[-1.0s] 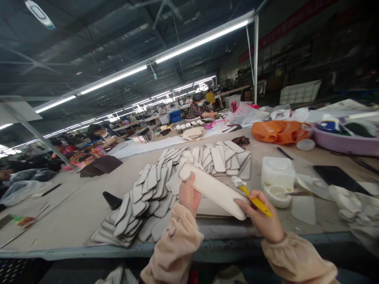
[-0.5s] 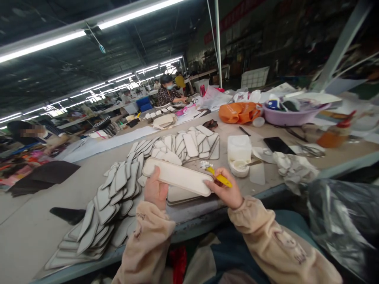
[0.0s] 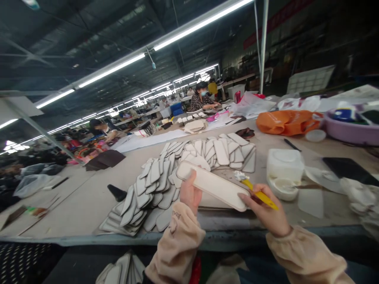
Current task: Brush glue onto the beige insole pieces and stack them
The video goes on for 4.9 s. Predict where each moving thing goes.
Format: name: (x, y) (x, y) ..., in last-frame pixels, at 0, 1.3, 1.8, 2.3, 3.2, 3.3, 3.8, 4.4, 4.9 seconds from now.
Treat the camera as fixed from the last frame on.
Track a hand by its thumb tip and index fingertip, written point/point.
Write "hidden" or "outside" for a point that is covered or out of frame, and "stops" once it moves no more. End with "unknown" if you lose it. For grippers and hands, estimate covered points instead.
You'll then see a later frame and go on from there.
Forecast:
yellow glue brush: (257, 192) (231, 220) (236, 211) (240, 204) (216, 194) (215, 194) (247, 191) (218, 195) (243, 193)
beige layered insole: (213, 186) (173, 249) outside outside hidden hidden hidden hidden hidden
left hand: (195, 170)/(195, 166) (133, 241)/(135, 234) outside (124, 253)/(122, 249) (205, 206)/(198, 188) (204, 206)/(199, 188) (203, 205)/(197, 188) stops
right hand: (242, 196)/(253, 193) (219, 232)/(228, 218) unknown

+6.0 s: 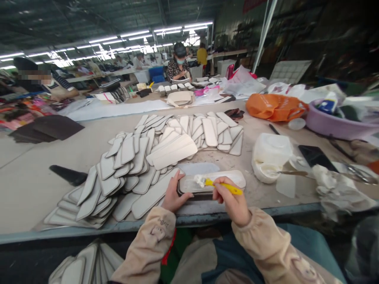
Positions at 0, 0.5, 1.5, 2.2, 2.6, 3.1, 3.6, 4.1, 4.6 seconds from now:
yellow glue brush: (220, 185) (229, 180) (275, 172) (292, 172) (283, 171) (261, 171) (266, 171) (267, 171) (251, 171)
thin beige insole piece: (175, 151) (175, 151) (175, 151) (178, 150) (179, 150) (169, 143) (161, 143) (219, 181) (214, 181)
left hand: (191, 194)/(179, 170) (191, 194)/(180, 171) (175, 177)/(172, 168) (173, 160)/(172, 160) (165, 149)/(165, 148) (158, 151)/(160, 147) (154, 140)/(152, 135) (198, 177)/(198, 169) (187, 178)/(183, 174)
right hand: (215, 184)/(212, 188) (223, 177)/(222, 182) (272, 169)/(267, 171) (290, 168)/(281, 171) (278, 169)/(272, 168) (255, 174)/(253, 169) (259, 173)/(253, 168) (252, 173)/(259, 173) (241, 174)/(244, 170)

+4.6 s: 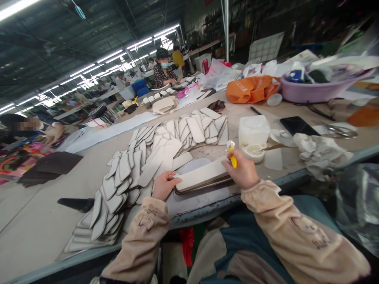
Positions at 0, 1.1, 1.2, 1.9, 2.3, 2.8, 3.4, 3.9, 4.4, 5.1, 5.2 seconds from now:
yellow glue brush: (233, 156) (232, 158) (231, 158) (216, 169) (234, 159) (237, 157) (236, 158) (234, 167) (234, 172) (228, 171) (227, 171)
dark-edged beige insole piece: (204, 182) (204, 182) (204, 182) (204, 182) (203, 178) (191, 166) (197, 165) (194, 180) (191, 185) (184, 185) (184, 185)
thin beige insole piece: (203, 174) (203, 174) (201, 175) (200, 174) (201, 175) (191, 164) (194, 163) (193, 174) (191, 178) (184, 179) (184, 180)
left hand: (180, 178)/(176, 175) (179, 183)/(177, 179) (179, 183)/(177, 179) (181, 182)/(176, 179) (180, 183)/(175, 179) (159, 163)/(157, 161) (164, 153)/(166, 151) (166, 160)/(167, 156) (165, 163)/(166, 156) (160, 168)/(164, 161) (161, 169)/(164, 163)
right hand: (225, 161)/(227, 157) (224, 164)/(227, 159) (224, 164)/(227, 159) (211, 178)/(212, 174) (226, 166)/(229, 161) (222, 164)/(233, 159) (223, 166)/(232, 162) (222, 172)/(233, 170) (219, 178)/(230, 174) (217, 178)/(226, 175) (218, 178)/(226, 176)

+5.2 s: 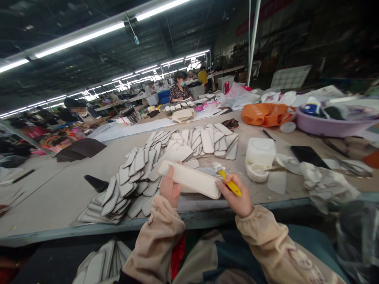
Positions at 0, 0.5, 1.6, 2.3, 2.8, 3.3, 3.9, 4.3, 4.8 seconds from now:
yellow glue brush: (228, 180) (227, 182) (226, 182) (231, 179) (234, 177) (231, 173) (223, 176) (200, 183) (208, 178)
dark-edged beige insole piece: (190, 180) (192, 181) (190, 185) (100, 255) (144, 179) (139, 152) hidden hidden hidden
thin beige insole piece: (190, 178) (192, 180) (191, 183) (102, 255) (145, 180) (139, 153) hidden hidden hidden
left hand: (173, 166)/(176, 162) (174, 169)/(176, 164) (169, 172)/(173, 169) (93, 251)/(95, 240) (146, 173)/(148, 169) (145, 146)/(142, 146) (180, 193)/(182, 185) (180, 193)/(181, 189) (181, 194)/(183, 192)

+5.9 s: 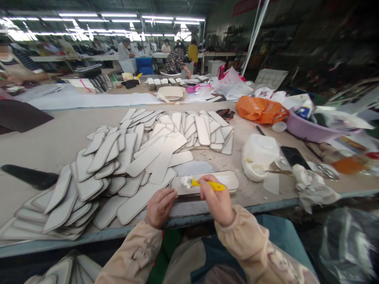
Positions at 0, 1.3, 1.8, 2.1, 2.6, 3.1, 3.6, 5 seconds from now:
yellow glue brush: (204, 185) (246, 179) (208, 182) (215, 183) (208, 186) (293, 170) (298, 173) (241, 173)
thin beige insole piece: (165, 158) (165, 158) (165, 158) (165, 158) (165, 158) (165, 158) (169, 156) (211, 182)
left hand: (173, 197)/(178, 194) (174, 198)/(177, 193) (174, 198)/(178, 194) (174, 198)/(178, 194) (174, 198)/(178, 194) (163, 181)/(158, 175) (157, 177)/(157, 181) (181, 180)/(178, 177)
right hand: (201, 180)/(197, 185) (242, 175)/(239, 181) (205, 178)/(203, 181) (211, 179)/(209, 183) (207, 181)/(205, 186) (295, 163)/(286, 165) (295, 166)/(286, 167) (233, 177)/(237, 173)

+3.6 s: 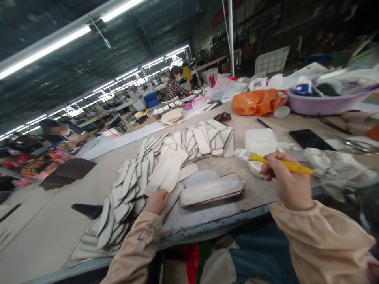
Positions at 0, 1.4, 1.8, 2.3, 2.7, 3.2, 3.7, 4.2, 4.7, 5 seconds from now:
yellow glue brush: (274, 163) (239, 172) (238, 173) (236, 175) (237, 174) (209, 188) (237, 174) (236, 177) (246, 179) (245, 181)
dark-edged beige insole piece: (211, 189) (211, 189) (211, 189) (211, 189) (211, 189) (211, 189) (208, 195) (201, 187) (201, 176) (200, 176)
thin beige insole piece: (171, 173) (209, 189) (208, 189) (207, 190) (206, 189) (208, 189) (208, 190) (202, 186) (201, 174) (201, 174)
left hand: (167, 193)/(168, 196) (185, 191)/(183, 190) (180, 190)/(179, 189) (185, 199)/(182, 192) (186, 198)/(183, 192) (187, 198)/(182, 192) (187, 197)/(182, 192) (176, 172)/(173, 168) (172, 156)/(172, 152) (174, 157)/(176, 153)
right hand: (267, 157)/(264, 159) (232, 179)/(235, 174) (232, 179)/(235, 175) (232, 179)/(235, 175) (232, 179)/(233, 175) (206, 200)/(207, 196) (230, 184)/(232, 178) (227, 188)/(231, 181) (234, 182)/(244, 180) (232, 187)/(241, 182)

